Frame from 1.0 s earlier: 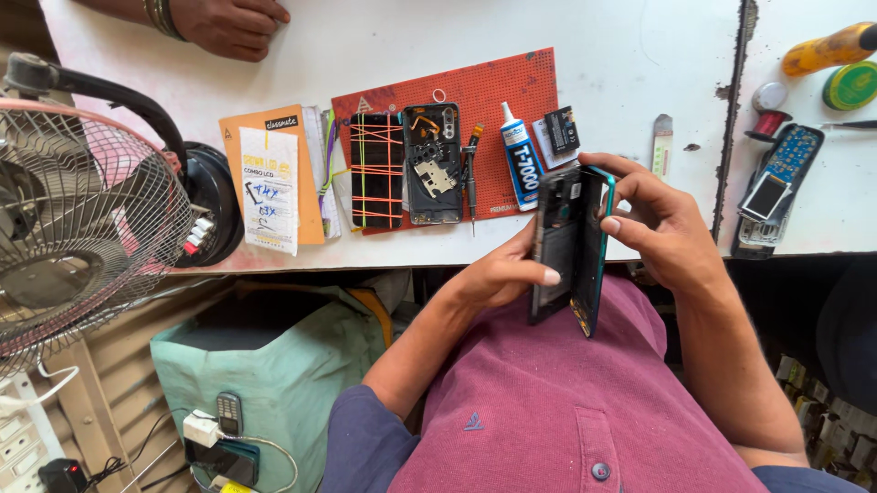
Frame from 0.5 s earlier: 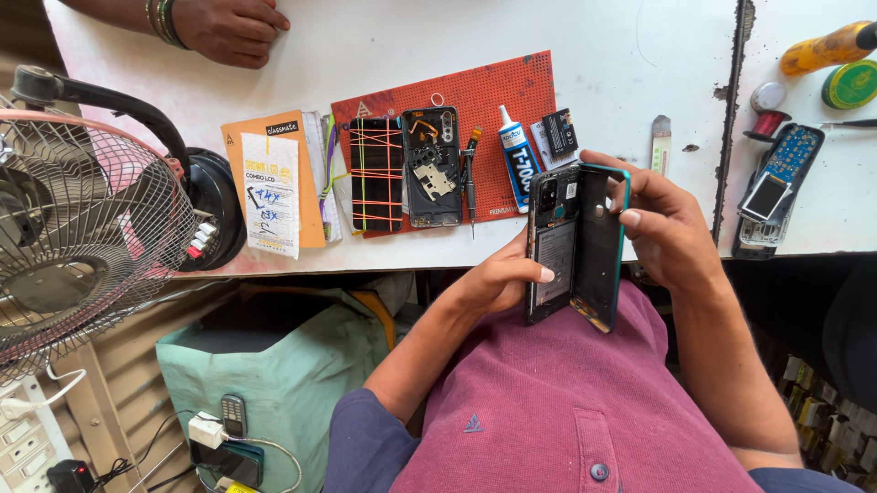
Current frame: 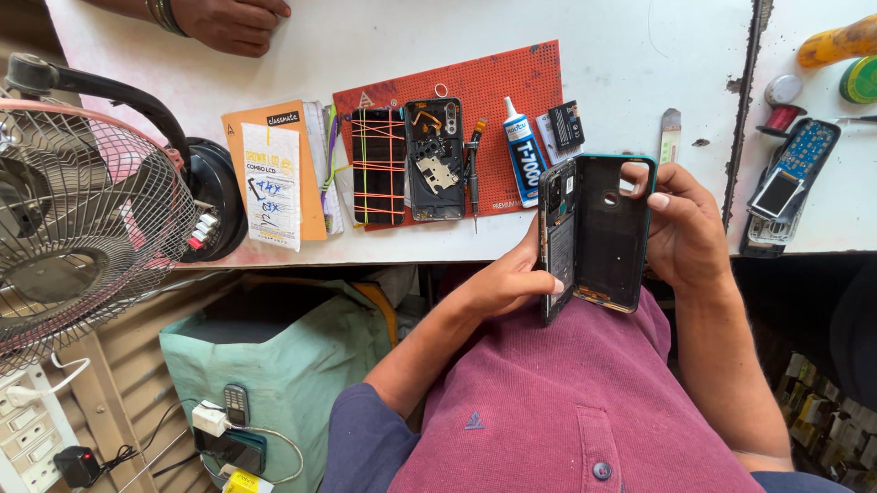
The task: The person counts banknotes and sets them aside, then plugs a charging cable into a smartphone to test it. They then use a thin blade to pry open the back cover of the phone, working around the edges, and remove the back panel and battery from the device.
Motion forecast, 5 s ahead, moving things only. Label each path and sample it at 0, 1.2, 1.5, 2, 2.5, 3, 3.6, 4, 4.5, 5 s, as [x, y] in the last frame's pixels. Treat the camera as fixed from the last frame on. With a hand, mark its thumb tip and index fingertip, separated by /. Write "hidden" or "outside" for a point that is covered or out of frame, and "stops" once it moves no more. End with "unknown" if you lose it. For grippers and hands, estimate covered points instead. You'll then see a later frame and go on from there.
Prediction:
smartphone body with exposed battery: [558, 240] [549, 227] [522, 217] [513, 214] [508, 213] [505, 211] stops
teal and black phone back cover: [611, 233] [614, 214] [623, 205] [634, 205] [627, 188] [674, 164] [634, 71] stops
left hand: [557, 288]/[567, 194] [556, 264]/[556, 185] [527, 253]/[537, 180] [488, 222]/[525, 174] [484, 221]/[517, 172] [494, 220]/[520, 174] [482, 223]/[511, 173] [482, 216]/[514, 169] [466, 209]/[512, 170] [469, 202]/[506, 167]
right hand: [658, 197]/[644, 184] [668, 176]/[650, 171] [682, 168]/[661, 163] [689, 162]/[664, 160] [684, 150]/[664, 148] [731, 130]/[714, 126] [676, 44]/[708, 9] [603, 118]/[601, 103] [602, 110]/[605, 101] [654, 197]/[676, 186]

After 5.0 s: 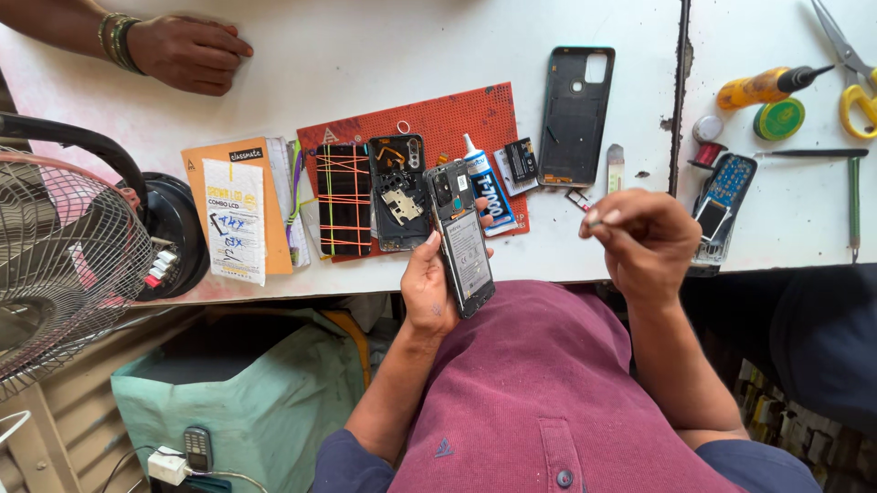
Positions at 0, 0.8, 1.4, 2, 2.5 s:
right hand: [599, 228]/[617, 217] [610, 264]/[625, 259] [577, 138]/[579, 131] [552, 139]/[557, 136] [567, 183]/[576, 182]

